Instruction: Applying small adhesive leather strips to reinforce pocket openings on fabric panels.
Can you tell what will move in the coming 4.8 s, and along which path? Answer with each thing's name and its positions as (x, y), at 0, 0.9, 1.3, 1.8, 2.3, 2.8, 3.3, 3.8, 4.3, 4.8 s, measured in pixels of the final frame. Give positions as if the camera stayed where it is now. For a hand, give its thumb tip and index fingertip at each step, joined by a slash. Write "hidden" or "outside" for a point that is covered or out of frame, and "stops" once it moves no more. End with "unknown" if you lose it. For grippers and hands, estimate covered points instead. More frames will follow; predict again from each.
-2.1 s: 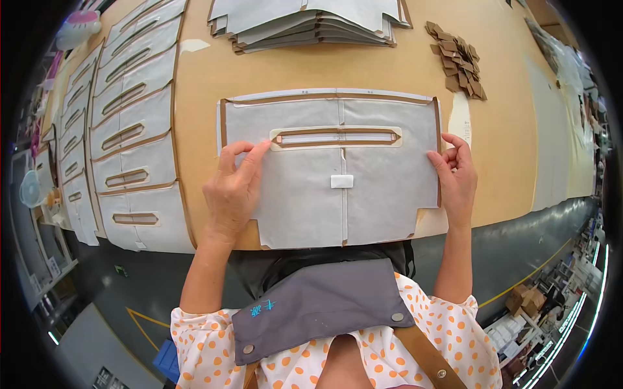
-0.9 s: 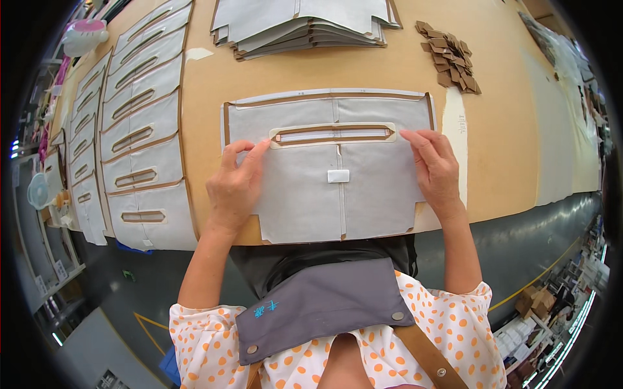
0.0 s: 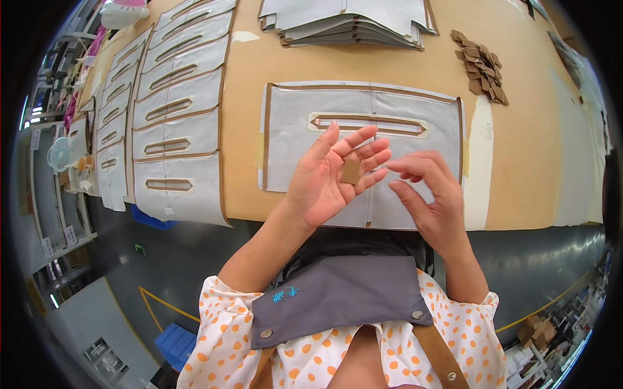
small brown leather tab: (350, 172) (416, 180) (439, 140) (427, 134) stops
left hand: (330, 121)/(373, 128) (404, 182)/(408, 169) (408, 183)/(420, 158) (409, 183)/(419, 157) (407, 182)/(420, 158) (408, 181)/(422, 157) (409, 179)/(421, 157) (408, 179)/(422, 157) (426, 120)/(423, 99) (481, 169)/(490, 163)
right hand: (397, 184)/(398, 163) (425, 184)/(425, 170) (449, 135)/(449, 142) (434, 125)/(436, 134) (434, 124)/(436, 133) (434, 124)/(437, 133) (435, 124)/(438, 133) (431, 125)/(437, 132) (425, 165)/(433, 156) (488, 114)/(494, 106)

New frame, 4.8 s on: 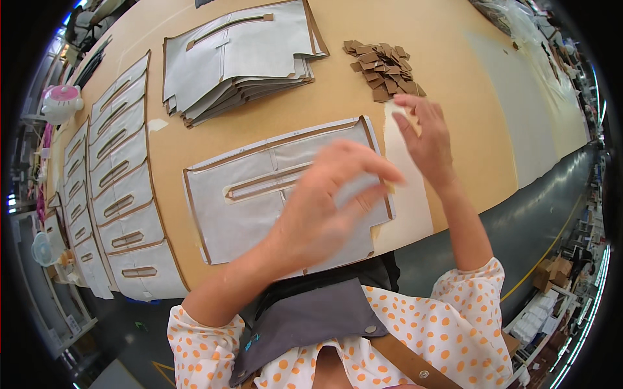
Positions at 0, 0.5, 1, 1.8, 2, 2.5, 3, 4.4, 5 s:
small brown leather tab: hidden hidden hidden hidden (299, 216) (290, 213) (255, 216) (231, 196) (232, 195)
bunch of brown leather tabs: hidden (387, 57) (398, 73) (304, 210) (299, 213) hidden hidden hidden hidden
left hand: (382, 194)/(391, 183) (346, 321)/(410, 337) (337, 150)/(353, 137) (292, 185)/(315, 166) (289, 185)/(311, 165) (266, 201)/(285, 188) (254, 219)/(258, 209) (225, 192)/(225, 194) (226, 190)/(225, 192)
right hand: (396, 115)/(400, 104) (382, 51)/(384, 45) (404, 62)/(393, 56) (312, 214)/(307, 199) (308, 216)/(304, 204) (312, 198)/(309, 192) (273, 225)/(279, 210) (270, 232)/(255, 217) (270, 231)/(255, 216)

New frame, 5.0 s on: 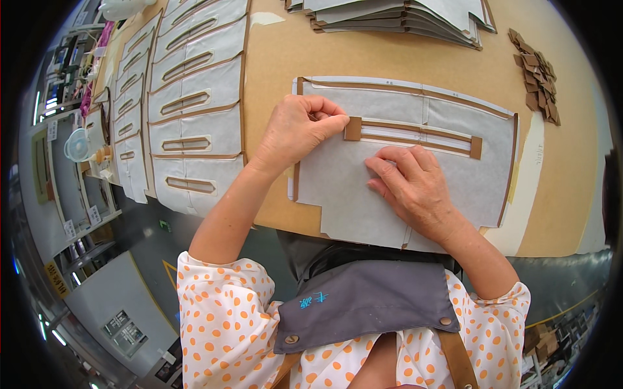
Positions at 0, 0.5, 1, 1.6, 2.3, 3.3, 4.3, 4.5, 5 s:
gray fabric panel with pocket slot: (419, 160) (419, 160) (419, 160) (419, 160) (419, 160) (419, 160) (413, 153) (413, 156) (450, 45)
small brown leather tab: (476, 147) (476, 147) (476, 147) (476, 147) (476, 147) (476, 147) (476, 147) (476, 150) (545, 45)
small brown leather tab: (352, 128) (353, 128) (353, 127) (354, 127) (355, 129) (355, 129) (355, 129) (353, 129) outside
left hand: (344, 120)/(339, 121) (343, 120)/(338, 120) (343, 120)/(337, 119) (352, 121)/(337, 115) (331, 133)/(347, 110) (312, 144)/(326, 105) (283, 131)/(283, 104) (286, 133)/(286, 110) (289, 64)/(296, 61)
right hand: (379, 185)/(374, 164) (379, 185)/(376, 161) (359, 188)/(359, 139) (361, 182)/(359, 137) (469, 165)/(480, 131) (468, 165)/(472, 122) (506, 120)/(512, 117) (493, 145)/(501, 140) (576, 76)/(563, 59)

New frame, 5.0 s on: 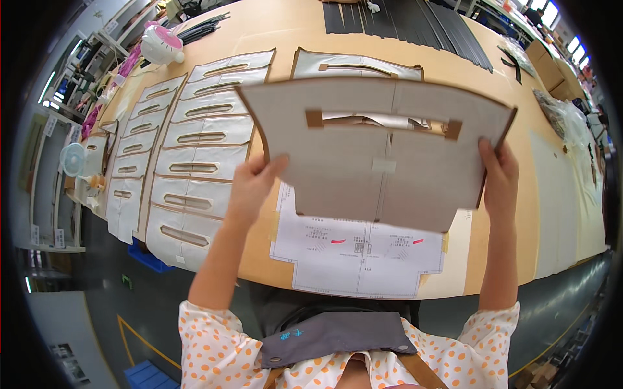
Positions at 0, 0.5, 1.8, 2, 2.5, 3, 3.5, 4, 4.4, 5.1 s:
gray fabric panel with pocket slot: (386, 149) (361, 91) stops
gray fabric panel with pocket slot: (181, 249) (181, 249) (337, 235) (357, 235) (368, 230) (371, 232) (365, 235) (361, 235) (367, 234) (366, 232)
small brown leather tab: (454, 129) (399, 78) (399, 78) (399, 78) (399, 78) hidden hidden hidden hidden hidden
small brown leather tab: (314, 119) (328, 66) stops
left hand: (284, 160)/(287, 158) (269, 94)/(259, 90) (237, 231)/(237, 219) (299, 231)/(302, 219) (308, 225)/(313, 213) (308, 227)/(316, 214) (302, 227)/(312, 214) (299, 228)/(309, 215) (303, 228)/(314, 215) (309, 225)/(314, 212)
right hand: (482, 140)/(475, 131) (426, 71)/(436, 64) (425, 181)/(422, 170) (438, 197)/(436, 189) (440, 208)/(445, 196) (443, 212)/(451, 195) (438, 218)/(448, 199) (436, 219)/(446, 199) (440, 218)/(450, 198) (441, 217)/(457, 196)

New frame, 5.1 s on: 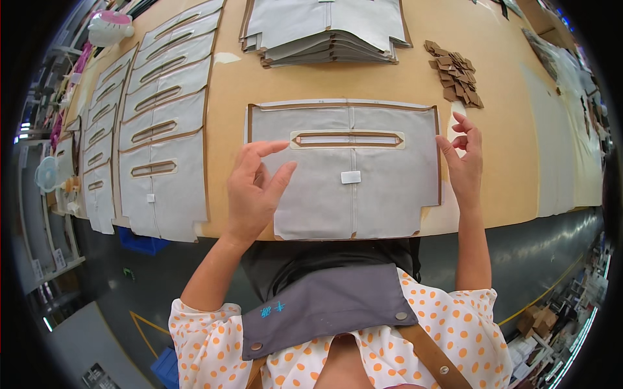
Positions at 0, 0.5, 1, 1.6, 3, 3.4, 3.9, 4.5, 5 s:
bunch of brown leather tabs: hidden (353, 199) (370, 204) hidden hidden hidden hidden hidden hidden
small brown leather tab: hidden (358, 196) (376, 195) (427, 145) (403, 145) (404, 145) (404, 144) (401, 142) (396, 142)
left hand: (284, 161)/(287, 144) (341, 152)/(380, 157) (361, 160)/(391, 167) (386, 176)/(397, 163) (383, 184)/(396, 166) (384, 184)/(397, 166) (385, 184)/(396, 167) (388, 175)/(401, 160) (401, 134)/(392, 113)
right hand: (438, 140)/(452, 117) (364, 205)/(363, 186) (388, 196)/(385, 182) (436, 141)/(430, 140) (409, 133)/(412, 141) (410, 132)/(413, 140) (409, 133)/(413, 141) (414, 130)/(419, 131) (401, 174)/(398, 145)

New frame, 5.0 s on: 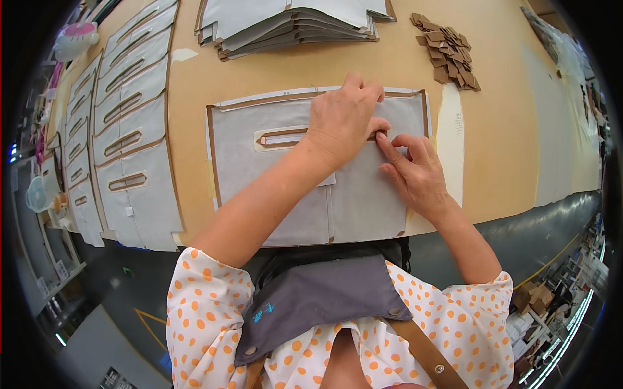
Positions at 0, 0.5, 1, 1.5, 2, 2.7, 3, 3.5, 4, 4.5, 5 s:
bunch of brown leather tabs: hidden (328, 138) (313, 195) (311, 200) hidden hidden hidden hidden hidden hidden hidden
small brown leather tab: hidden hidden (315, 195) (338, 159) (295, 177) (267, 145) stops
left hand: (384, 125)/(373, 102) (336, 85)/(358, 103) (300, 148)/(340, 148) (297, 156)/(330, 153) (283, 182)/(288, 177) (256, 144)/(254, 146) (256, 141)/(254, 143) (257, 140)/(253, 142) stops
right hand: (384, 169)/(380, 139) (398, 167)/(399, 144) (322, 206)/(316, 185) (349, 167)/(344, 154) (306, 185)/(307, 180) (296, 195)/(281, 169) (295, 196)/(282, 171) (296, 197)/(282, 171) (295, 196)/(281, 171) (295, 196)/(282, 172) (290, 200)/(277, 170)

